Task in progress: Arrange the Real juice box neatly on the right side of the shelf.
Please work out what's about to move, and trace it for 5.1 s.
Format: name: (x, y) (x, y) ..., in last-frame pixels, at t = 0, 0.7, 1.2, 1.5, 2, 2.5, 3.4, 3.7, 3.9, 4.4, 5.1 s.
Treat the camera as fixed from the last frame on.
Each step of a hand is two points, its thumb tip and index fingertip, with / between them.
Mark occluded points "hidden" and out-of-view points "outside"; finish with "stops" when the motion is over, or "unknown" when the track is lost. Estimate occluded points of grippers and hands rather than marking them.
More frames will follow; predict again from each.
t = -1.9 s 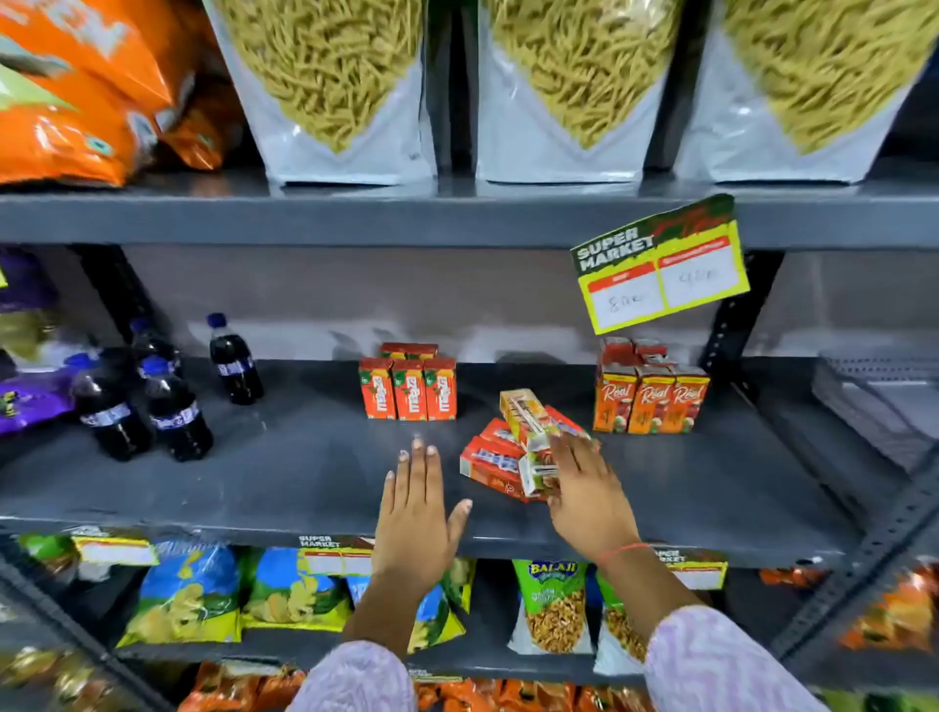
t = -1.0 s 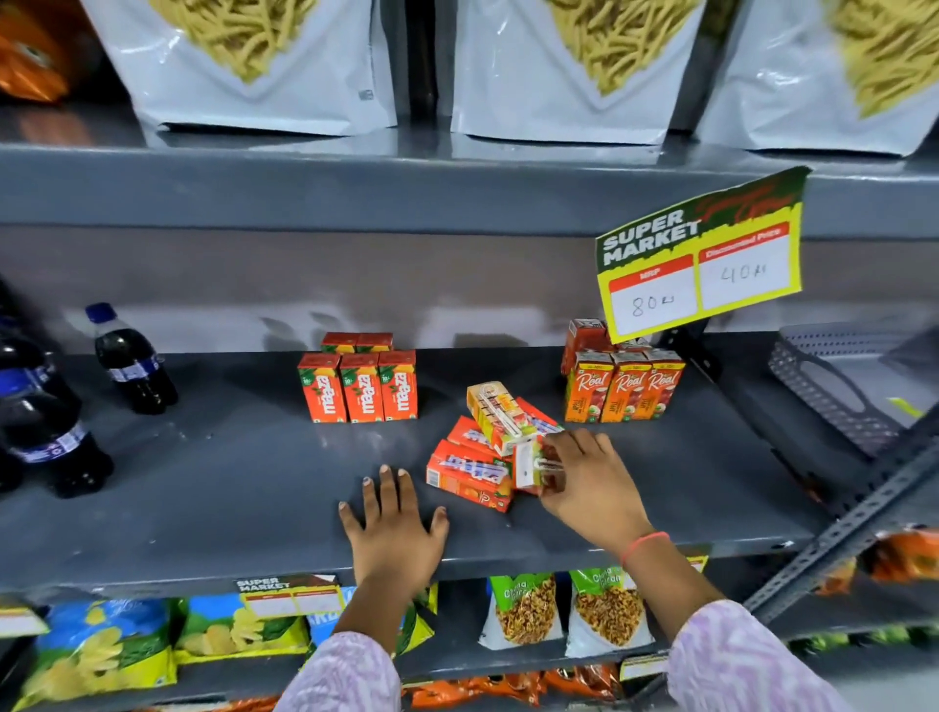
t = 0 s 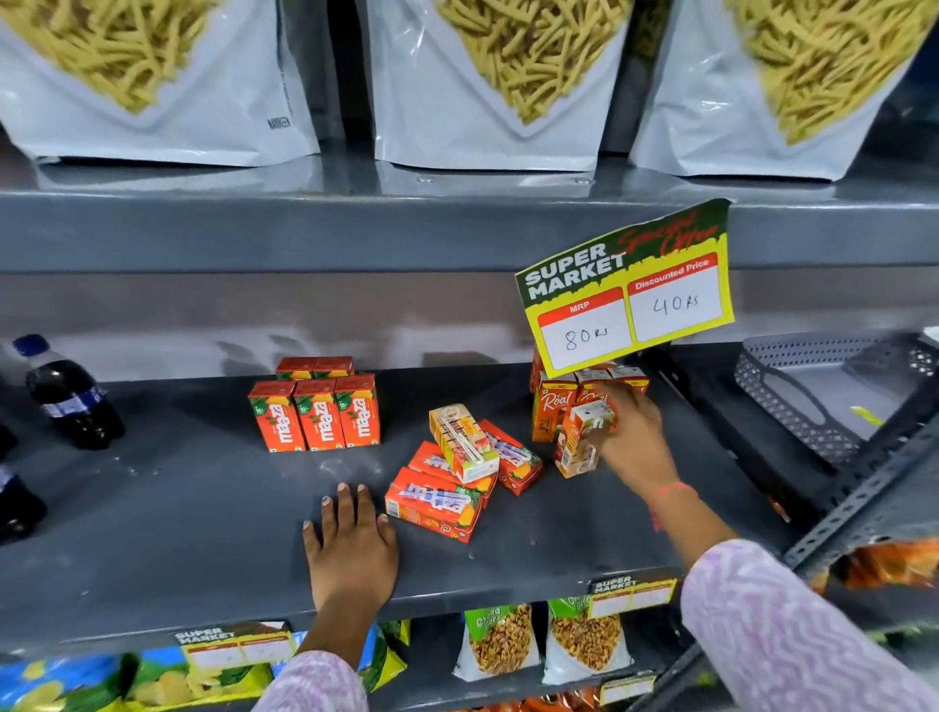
orange Real juice box: (464, 442) (464, 442) (464, 442) (464, 442) (458, 434) (485, 461) (656, 440) (655, 432) (654, 431) (645, 437) (645, 438)
right hand: (595, 435)/(597, 383) (599, 420)/(566, 399) (593, 419)/(609, 407) (580, 420)/(602, 404) (450, 456)/(494, 438) (483, 477)/(513, 460) (679, 426)/(658, 407) (684, 421)/(658, 404) (680, 417)/(648, 398) (662, 430)/(643, 405) (664, 426)/(644, 396)

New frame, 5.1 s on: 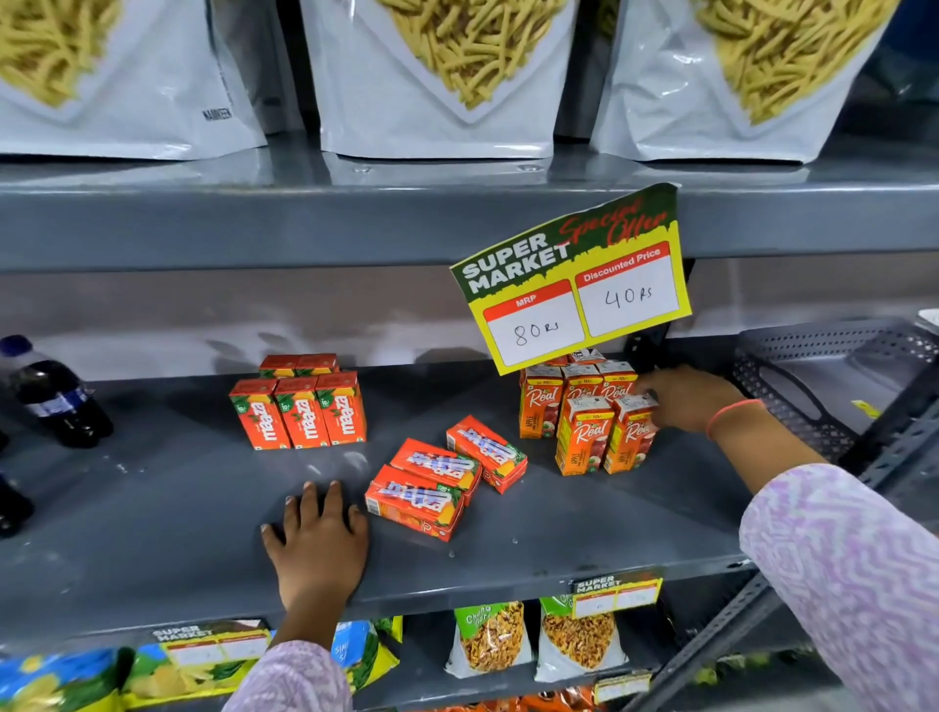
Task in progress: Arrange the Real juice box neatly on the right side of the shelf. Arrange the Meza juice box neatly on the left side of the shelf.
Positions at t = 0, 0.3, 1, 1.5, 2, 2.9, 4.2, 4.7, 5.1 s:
red Maaza juice box: (414, 502) (414, 502) (400, 516) (311, 489) (256, 467) (258, 462) (255, 453) stops
red Maaza juice box: (436, 465) (436, 465) (436, 465) (436, 465) (436, 465) (436, 465) (436, 479) (380, 481) (319, 455)
left hand: (351, 507)/(332, 478) (348, 507)/(327, 478) (214, 522)/(195, 491) (211, 520)/(191, 488) (212, 520)/(191, 488) (196, 522)/(194, 489) (211, 521)/(190, 489) (212, 518)/(189, 488) (196, 524)/(194, 490)
right hand: (650, 423)/(631, 392) (611, 387)/(601, 368) (418, 562)/(437, 513) (309, 468)/(325, 465) (265, 437)/(228, 439) (268, 424)/(248, 417) (444, 500)/(453, 461) (395, 495)/(393, 453) (315, 436)/(281, 424)

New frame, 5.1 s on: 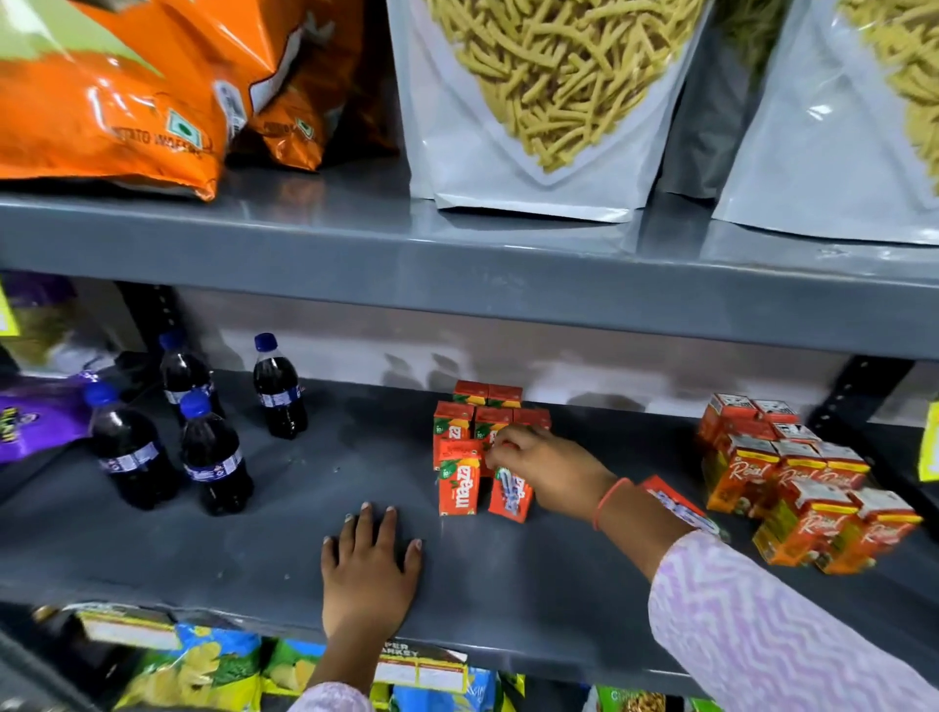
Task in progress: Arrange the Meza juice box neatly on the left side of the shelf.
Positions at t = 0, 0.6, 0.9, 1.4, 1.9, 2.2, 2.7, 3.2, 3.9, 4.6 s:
red Maaza juice box: (684, 508) (684, 508) (684, 508) (684, 508) (684, 508) (674, 515) (611, 542) (592, 510) (572, 497) (560, 487)
right hand: (524, 473)/(488, 454) (522, 464)/(491, 450) (534, 468)/(504, 447) (527, 463)/(523, 444) (559, 478)/(563, 463) (690, 537)/(716, 518) (625, 566)/(639, 534) (605, 492)/(567, 461) (577, 473)/(566, 465) (563, 473)/(575, 456)

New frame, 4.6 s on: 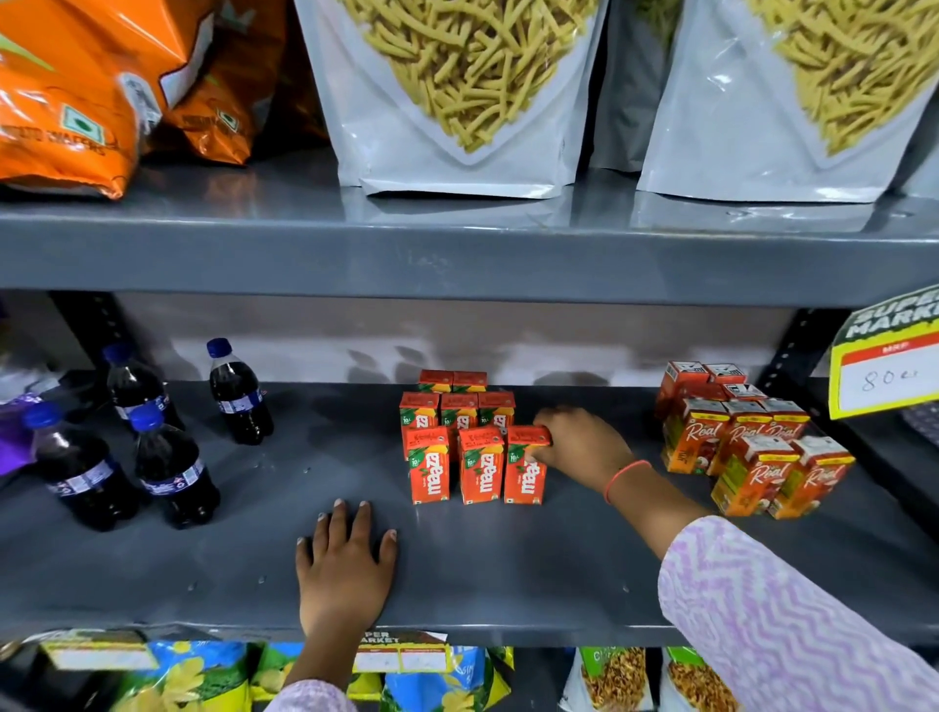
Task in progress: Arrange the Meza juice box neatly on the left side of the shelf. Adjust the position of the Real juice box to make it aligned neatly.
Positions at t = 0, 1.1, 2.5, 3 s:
red Maaza juice box: (427, 465) (433, 466) (403, 520) (403, 520)
red Maaza juice box: (480, 465) (474, 467) (452, 522) (452, 522)
red Maaza juice box: (525, 464) (516, 464) (497, 524) (497, 524)
left hand: (389, 524)/(363, 493) (451, 490)/(426, 490) (764, 527)/(713, 499) (754, 500)/(743, 497)
right hand: (529, 450)/(540, 433) (505, 488)/(511, 472) (839, 525)/(855, 501) (792, 496)/(781, 481)

